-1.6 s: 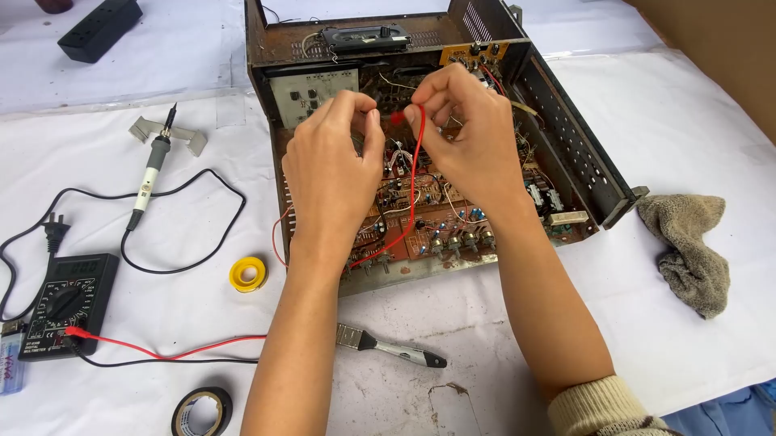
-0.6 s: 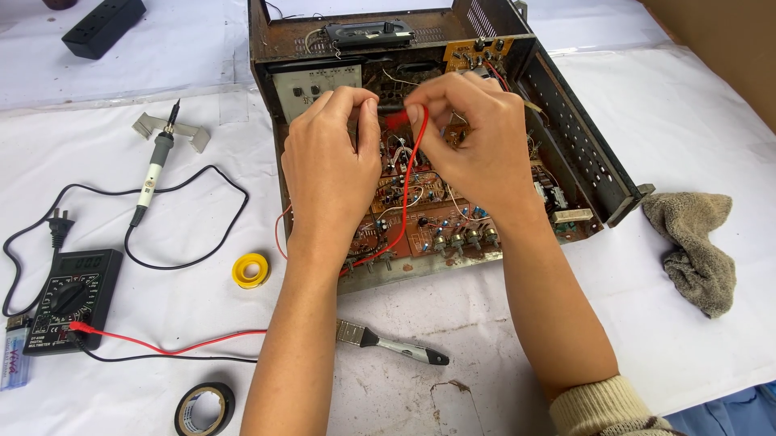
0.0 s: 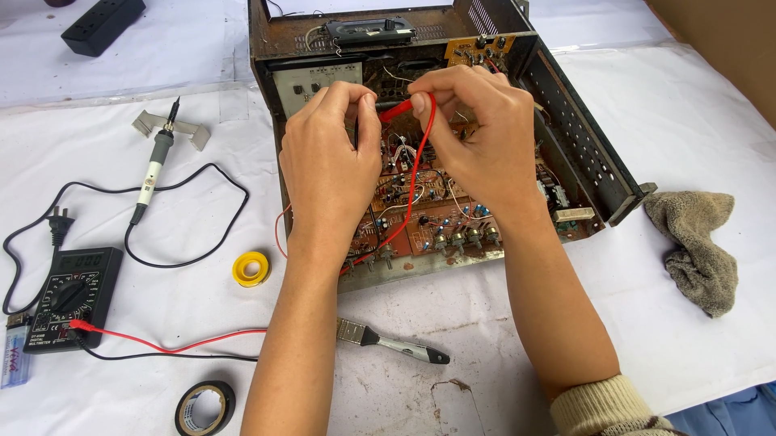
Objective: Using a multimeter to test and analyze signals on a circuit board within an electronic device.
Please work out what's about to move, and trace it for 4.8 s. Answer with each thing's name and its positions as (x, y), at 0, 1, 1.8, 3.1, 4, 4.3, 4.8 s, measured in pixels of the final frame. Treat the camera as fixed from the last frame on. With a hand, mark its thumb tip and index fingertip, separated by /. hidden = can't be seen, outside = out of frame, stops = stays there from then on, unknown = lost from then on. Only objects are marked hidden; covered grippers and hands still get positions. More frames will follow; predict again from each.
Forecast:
red multimeter probe: (398, 109) (410, 116) (396, 104) (427, 137) (417, 134) (418, 141) (415, 109)
black multimeter probe: (383, 105) hidden (385, 97) (353, 112) (355, 111) (393, 103) (389, 105)
right hand: (416, 94)/(411, 98) (434, 97)/(427, 107) (415, 97)/(415, 99) (444, 128)/(440, 126) (433, 110)/(430, 115) (432, 110)/(432, 116) (432, 91)/(433, 104)

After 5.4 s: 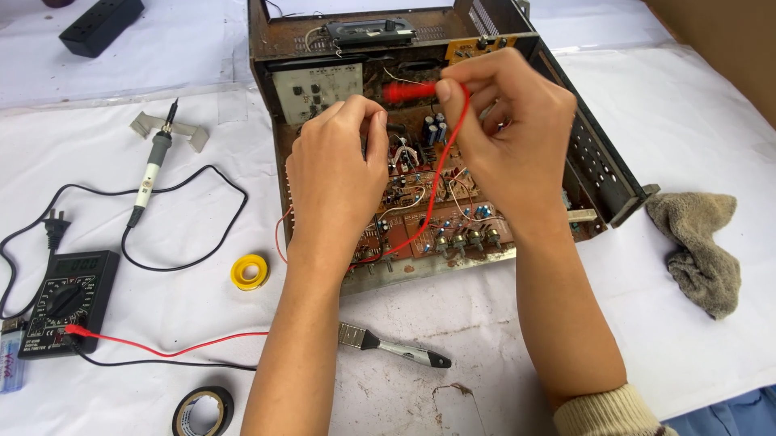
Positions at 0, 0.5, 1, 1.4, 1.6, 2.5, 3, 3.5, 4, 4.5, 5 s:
red multimeter probe: (415, 91) (423, 136) (424, 144) (428, 141) (432, 144) (434, 143) (435, 144) (428, 143) (431, 139) (426, 141) (422, 140)
left hand: (376, 117)/(378, 129) (379, 113)/(380, 122) (369, 109)/(374, 114) (364, 107)/(370, 114) (367, 109)/(371, 114) (363, 109)/(366, 119) stops
right hand: (446, 79)/(450, 85) (449, 142)/(441, 134) (449, 148)/(452, 146) (431, 109)/(465, 141) (429, 104)/(468, 141) (433, 95)/(473, 137) (431, 91)/(471, 136) (421, 99)/(452, 139) (434, 91)/(467, 136) (424, 101)/(455, 137) (418, 112)/(446, 136)

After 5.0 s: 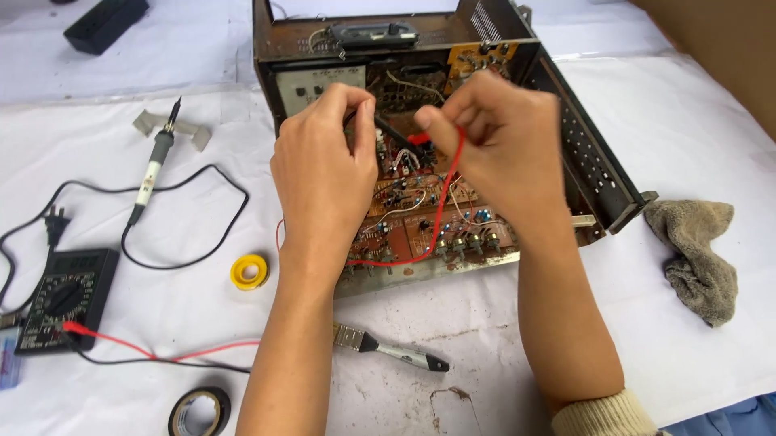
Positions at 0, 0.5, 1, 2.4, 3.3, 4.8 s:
black multimeter probe: (393, 133) (393, 133) (398, 134) (396, 134) (399, 132) (415, 135)
left hand: (365, 106)/(366, 116) (364, 105)/(367, 112) (366, 102)/(369, 111) (367, 108)/(370, 116) (380, 108)/(383, 115) (394, 119)/(390, 115)
right hand: (419, 110)/(447, 135) (436, 93)/(469, 131) (413, 121)/(445, 141) (429, 147)/(425, 143) (404, 154)/(418, 144) (422, 150)/(420, 133)

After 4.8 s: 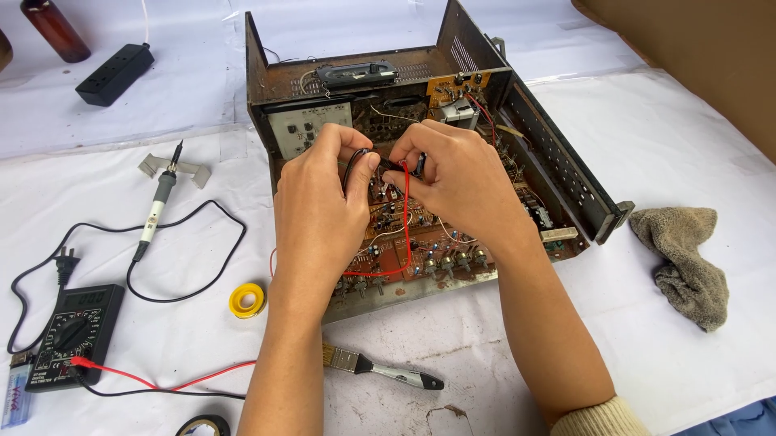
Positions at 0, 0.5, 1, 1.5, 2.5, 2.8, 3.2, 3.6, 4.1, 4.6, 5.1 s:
red multimeter probe: (401, 165) (397, 164) (396, 167) (386, 172) (395, 185) (386, 181) (384, 165) (378, 168) (386, 165) (391, 159) (394, 159)
black multimeter probe: (388, 165) (388, 166) (385, 170) (357, 170) (366, 162) (368, 162) (372, 157) stops
left hand: (368, 152)/(365, 149) (369, 150)/(364, 154) (366, 154)/(363, 160) (332, 157)/(325, 162) (352, 164)/(338, 170) (353, 164)/(341, 171) (353, 165)/(345, 169) (355, 165)/(353, 176) stops
right hand: (399, 177)/(394, 162) (396, 176)/(391, 164) (392, 179)/(386, 167) (396, 169)/(404, 170) (407, 181)/(407, 180) (399, 173)/(402, 177) (397, 158)/(402, 164) (392, 159)/(397, 161) (400, 155)/(405, 160) (410, 146)/(415, 151) (408, 147)/(414, 152)

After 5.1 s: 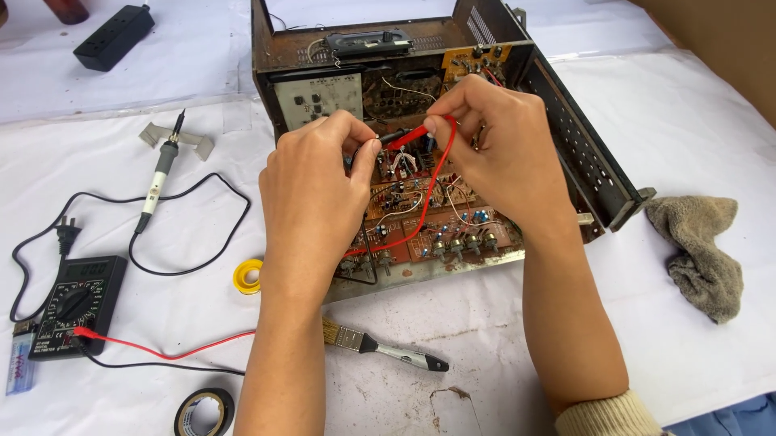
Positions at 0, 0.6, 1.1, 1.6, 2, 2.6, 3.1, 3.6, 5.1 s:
red multimeter probe: (410, 136) (405, 142) (396, 148) (400, 146) (401, 147) (406, 141) (412, 139) (421, 137) (408, 141)
right hand: (426, 123)/(432, 128) (418, 129)/(425, 136) (410, 134)/(416, 139) (410, 131)/(418, 136) (410, 132)/(416, 136) (425, 124)/(425, 129) (427, 112)/(437, 122) (430, 110)/(440, 123) (416, 116)/(430, 127)

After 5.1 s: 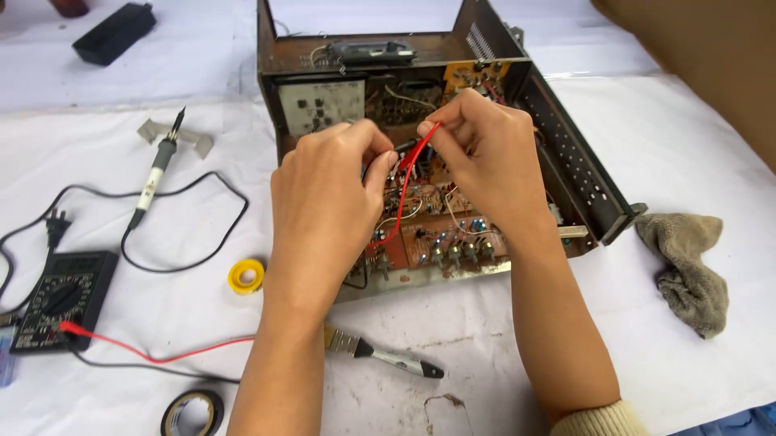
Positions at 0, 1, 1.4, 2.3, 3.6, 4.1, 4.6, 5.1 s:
red multimeter probe: (415, 150) (418, 152) (415, 154) (418, 155) (421, 153) (432, 153) (437, 149) (431, 153)
black multimeter probe: (403, 148) (404, 153) (403, 151) (405, 153) (369, 175) (389, 170) (409, 165) (378, 172)
left hand: (387, 157)/(381, 164) (392, 160)/(385, 169) (391, 158)/(383, 169) (391, 162)/(385, 170) (393, 159)/(390, 165) (394, 175)/(389, 184) (397, 170)/(394, 176) (404, 162)/(398, 170)
right hand: (423, 126)/(436, 137) (425, 126)/(433, 137) (428, 123)/(436, 140) (437, 128)/(434, 138) (435, 118)/(447, 130) (448, 109)/(455, 123) (456, 102)/(467, 116) (445, 114)/(453, 126)

